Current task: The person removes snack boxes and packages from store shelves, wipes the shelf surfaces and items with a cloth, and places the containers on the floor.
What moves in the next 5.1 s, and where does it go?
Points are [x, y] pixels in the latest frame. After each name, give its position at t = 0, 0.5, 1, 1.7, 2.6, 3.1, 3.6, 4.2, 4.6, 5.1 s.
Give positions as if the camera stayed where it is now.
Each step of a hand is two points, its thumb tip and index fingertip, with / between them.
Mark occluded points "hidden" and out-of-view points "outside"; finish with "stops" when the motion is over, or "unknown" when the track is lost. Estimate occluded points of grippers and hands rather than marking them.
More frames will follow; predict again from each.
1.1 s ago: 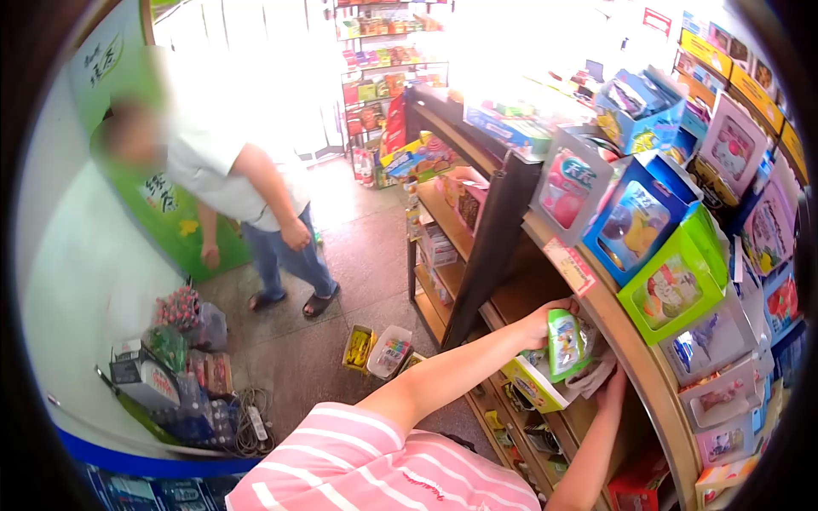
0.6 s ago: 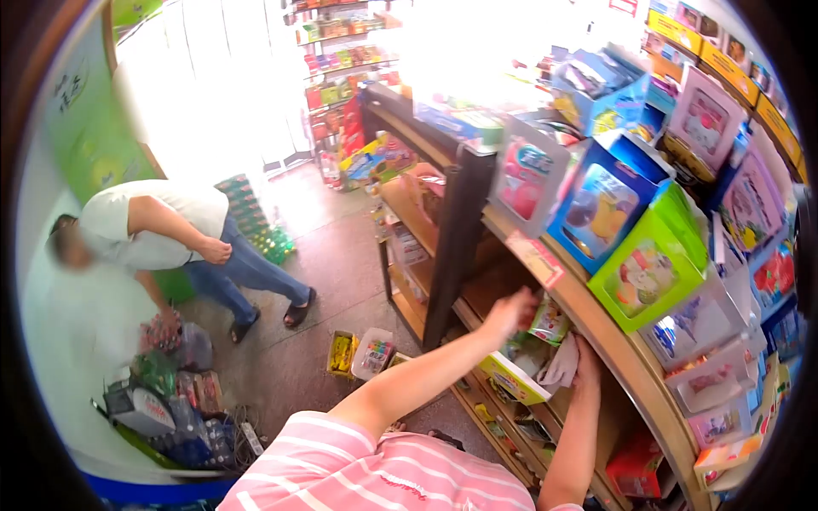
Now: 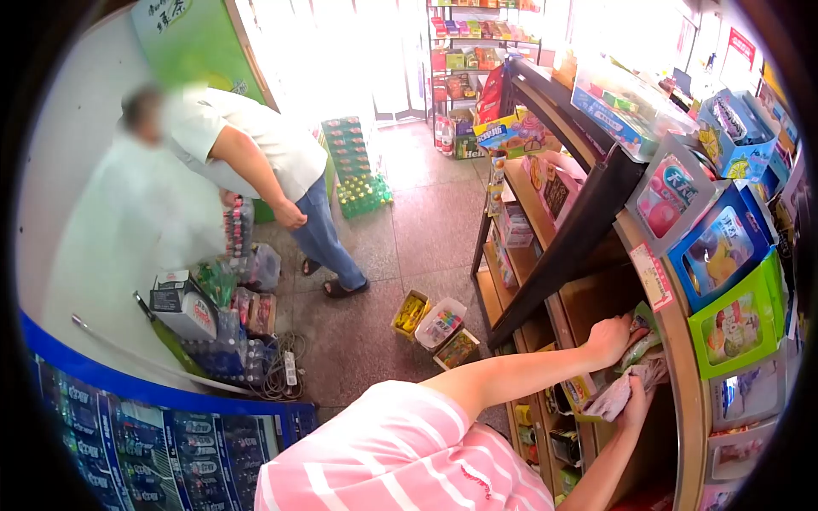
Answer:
green and white snack display box: [601, 381] [601, 381] [601, 381] [607, 368] [617, 366] [618, 370] [610, 372] [496, 369] [432, 368] [457, 357]
pale pink cleaning cloth: [626, 390] [643, 445] [637, 456] [629, 342] [635, 354] [645, 461] [603, 506] [649, 452] [666, 373] [582, 332]
green snack packet: [639, 335] [573, 308] [613, 373] hidden [605, 369] [605, 369] [598, 378] [486, 385] [427, 385] [448, 372]
left hand: [643, 327]/[624, 328] [566, 290]/[564, 296] [607, 371]/[609, 354] [579, 403]/[593, 374] [578, 402]/[585, 372] [596, 351]/[585, 341] [565, 363]/[573, 350] [422, 393]/[435, 382] [383, 387]/[394, 379] [409, 368]/[418, 351]
right hand: [633, 380]/[648, 359] [665, 445]/[668, 433] [654, 459]/[655, 449] [614, 346]/[623, 331] [637, 357]/[647, 342] [645, 445]/[653, 433] [626, 502]/[631, 498] [649, 453]/[662, 456] [673, 358]/[673, 365] [571, 363]/[579, 344]

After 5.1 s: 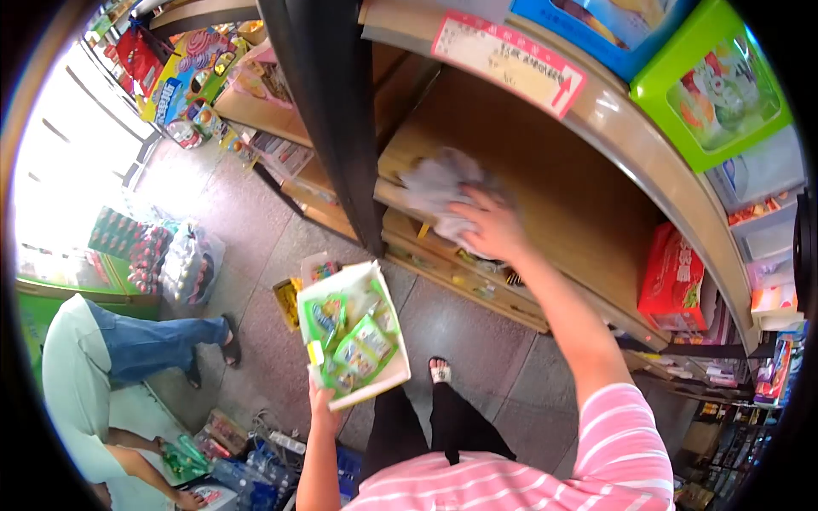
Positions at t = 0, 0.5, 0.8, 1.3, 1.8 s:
green and white snack display box: [353, 335] [349, 341] [348, 348] [367, 399] [360, 443]
pale pink cleaning cloth: [444, 192] [627, 332] [414, 197] [531, 254] [609, 321]
green snack packet: [363, 350] [359, 356] [362, 360] [381, 403] [372, 444]
left hand: [330, 392]/[319, 363] [322, 395]/[314, 364] [339, 403]/[317, 370] [364, 443]/[342, 419] [370, 483]/[349, 462]
right hand: [464, 232]/[453, 207] [623, 337]/[634, 321] [445, 229]/[424, 211] [557, 275]/[540, 267] [615, 336]/[612, 314]

